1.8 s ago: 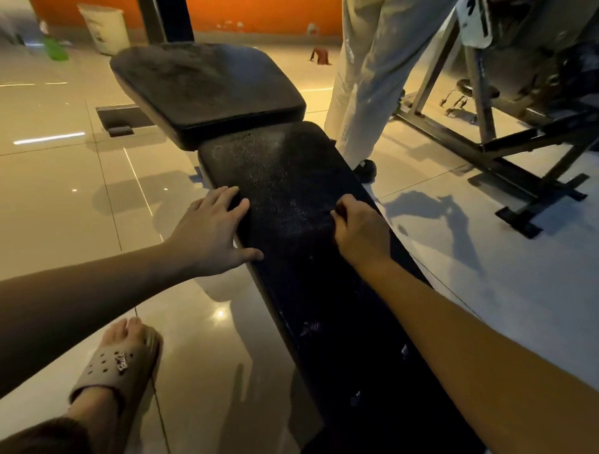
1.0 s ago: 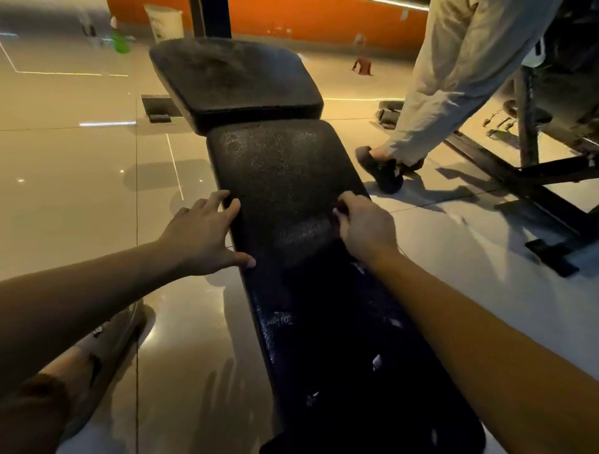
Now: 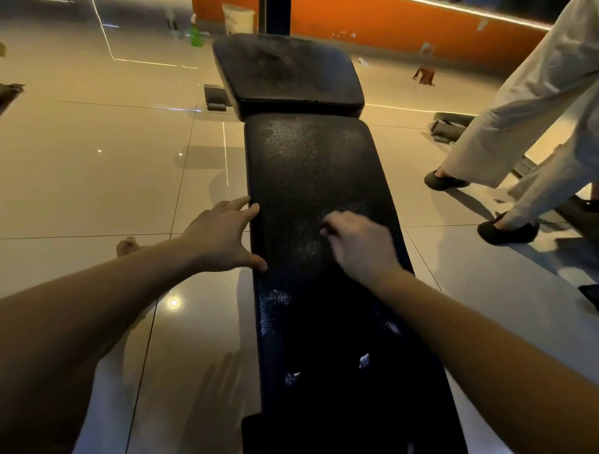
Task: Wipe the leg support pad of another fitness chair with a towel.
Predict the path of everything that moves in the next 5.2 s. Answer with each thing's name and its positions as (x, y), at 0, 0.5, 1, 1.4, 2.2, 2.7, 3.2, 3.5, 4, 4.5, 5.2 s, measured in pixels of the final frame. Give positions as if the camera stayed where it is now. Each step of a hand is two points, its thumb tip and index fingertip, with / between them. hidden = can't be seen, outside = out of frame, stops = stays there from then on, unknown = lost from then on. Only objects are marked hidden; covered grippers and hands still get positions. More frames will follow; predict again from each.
small dark red towel: (328, 229) (327, 233) (269, 256) (379, 215) hidden hidden hidden (304, 277) (339, 260) (353, 258) (362, 264)
left hand: (268, 266)/(259, 200) (271, 279)/(260, 218) (260, 268)/(256, 218) (270, 278)/(258, 226) (267, 275)/(262, 209) (265, 272)/(261, 210) (267, 272)/(262, 211) (268, 273)/(262, 215) (283, 291)/(262, 223) (288, 293)/(264, 227) (291, 293)/(266, 225)
right hand: (325, 230)/(329, 223) (330, 235)/(328, 220) (268, 261)/(262, 244) (378, 216)/(380, 209) (286, 320)/(264, 307) (289, 312)/(267, 305) (310, 278)/(290, 265) (310, 281)/(297, 265) (343, 263)/(334, 249) (360, 261)/(351, 248) (355, 266)/(350, 254)

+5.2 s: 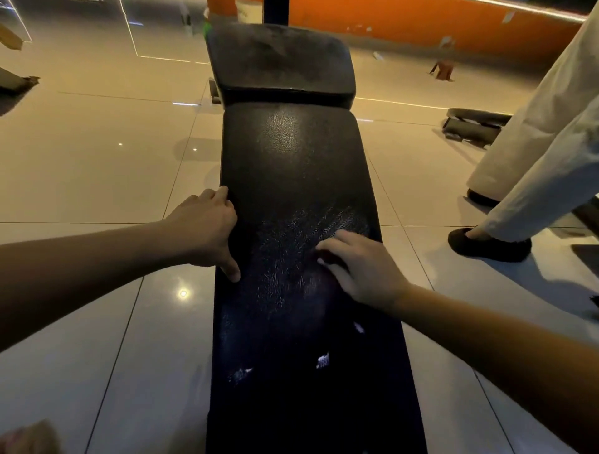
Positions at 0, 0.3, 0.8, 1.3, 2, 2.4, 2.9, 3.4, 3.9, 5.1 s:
small dark red towel: (329, 258) (325, 257) (317, 254) (307, 262) (312, 234) (266, 281) (305, 232) (318, 224) (327, 202) hidden
right hand: (322, 260)/(317, 248) (314, 256)/(316, 249) (304, 254)/(314, 247) (299, 263)/(306, 257) (307, 232)/(311, 227) (264, 279)/(268, 272) (297, 231)/(302, 222) (319, 225)/(325, 221) (323, 197)/(329, 193) (276, 233)/(285, 228)

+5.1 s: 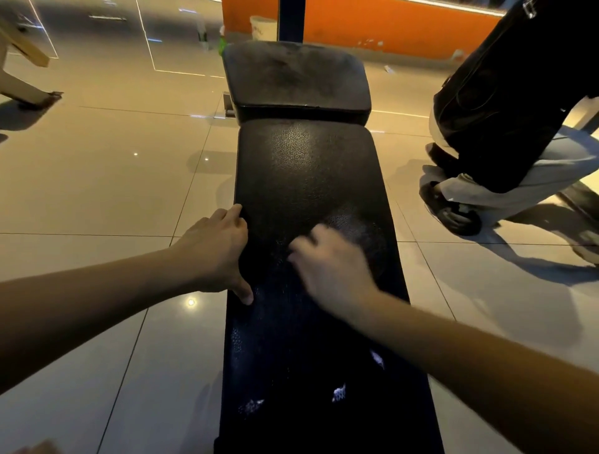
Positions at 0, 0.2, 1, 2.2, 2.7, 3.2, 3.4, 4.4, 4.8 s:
small dark red towel: hidden hidden (359, 243) hidden (368, 324) (367, 255) (377, 424) (364, 306) (365, 244)
left hand: (260, 308)/(247, 228) (262, 307)/(247, 225) (264, 308)/(247, 230) (257, 301)/(264, 258) (295, 371)/(279, 263) stops
right hand: (292, 254)/(301, 248) (283, 284)/(289, 277) (355, 240)/(360, 232) (352, 348)/(357, 339) (369, 326)/(367, 314) (364, 254)/(363, 244) (391, 439)/(371, 426) (355, 303)/(350, 290) (360, 242)/(359, 233)

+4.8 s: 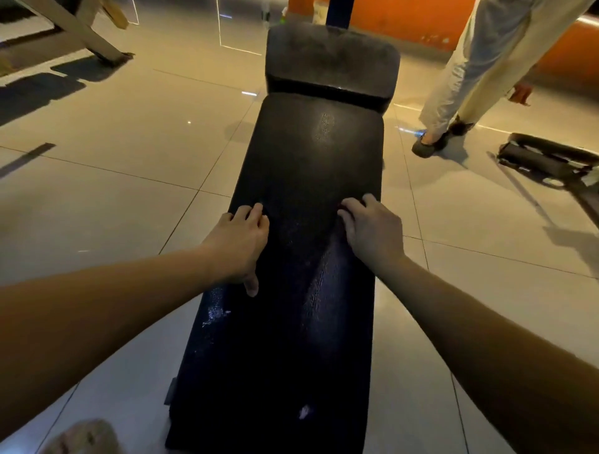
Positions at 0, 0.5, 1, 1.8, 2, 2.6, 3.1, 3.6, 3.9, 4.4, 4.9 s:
small dark red towel: (345, 211) (342, 222) (339, 227) (333, 237) (252, 342) (256, 334) (235, 331) hidden hidden hidden hidden
left hand: (261, 297)/(267, 213) (263, 294)/(272, 209) (260, 294)/(272, 207) (260, 295)/(271, 209) (258, 294)/(271, 209) (250, 281)/(273, 208) (248, 273)/(274, 208) (237, 264)/(273, 207) stops
right hand: (340, 207)/(343, 202) (339, 217)/(342, 210) (326, 255)/(330, 247) (333, 231)/(339, 227) (254, 365)/(250, 348) (256, 358)/(250, 340) (235, 359)/(231, 338) (242, 289)/(250, 285) (270, 281)/(275, 274) (218, 352)/(211, 335) (230, 312)/(227, 300)

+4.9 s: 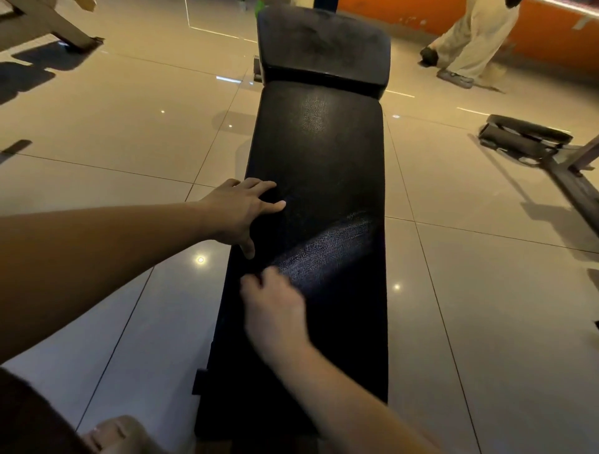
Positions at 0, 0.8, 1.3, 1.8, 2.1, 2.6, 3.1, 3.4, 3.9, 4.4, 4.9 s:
small dark red towel: hidden hidden (244, 310) (299, 251) (284, 282) (256, 339) (264, 341) (269, 342) (277, 344) (315, 289) (349, 241)
right hand: (255, 302)/(251, 292) (278, 333)/(272, 317) (238, 328)/(240, 312) (300, 257)/(306, 248) (302, 307)/(306, 300) (256, 365)/(247, 346) (267, 312)/(267, 293) (338, 282)/(341, 274) (276, 367)/(268, 350) (272, 329)/(270, 315) (350, 243)/(355, 237)

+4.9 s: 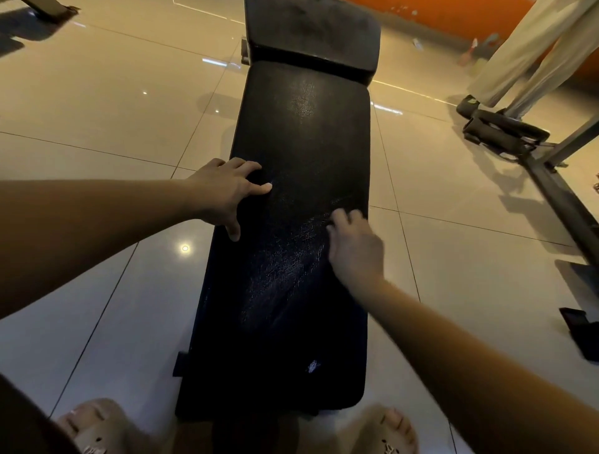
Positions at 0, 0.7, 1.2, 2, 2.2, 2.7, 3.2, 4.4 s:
small dark red towel: (331, 225) hidden hidden hidden (323, 252) (333, 220) (336, 218) (333, 329)
left hand: (244, 241)/(275, 181) (244, 241)/(277, 180) (243, 242)/(276, 180) (242, 241)/(272, 185) (244, 242)/(269, 194) (255, 279)/(268, 198) stops
right hand: (332, 226)/(338, 221) (273, 299)/(277, 289) (267, 279)/(273, 270) (334, 281)/(333, 272) (321, 256)/(322, 248) (331, 218)/(332, 211) (332, 220)/(332, 213) (331, 328)/(335, 320)

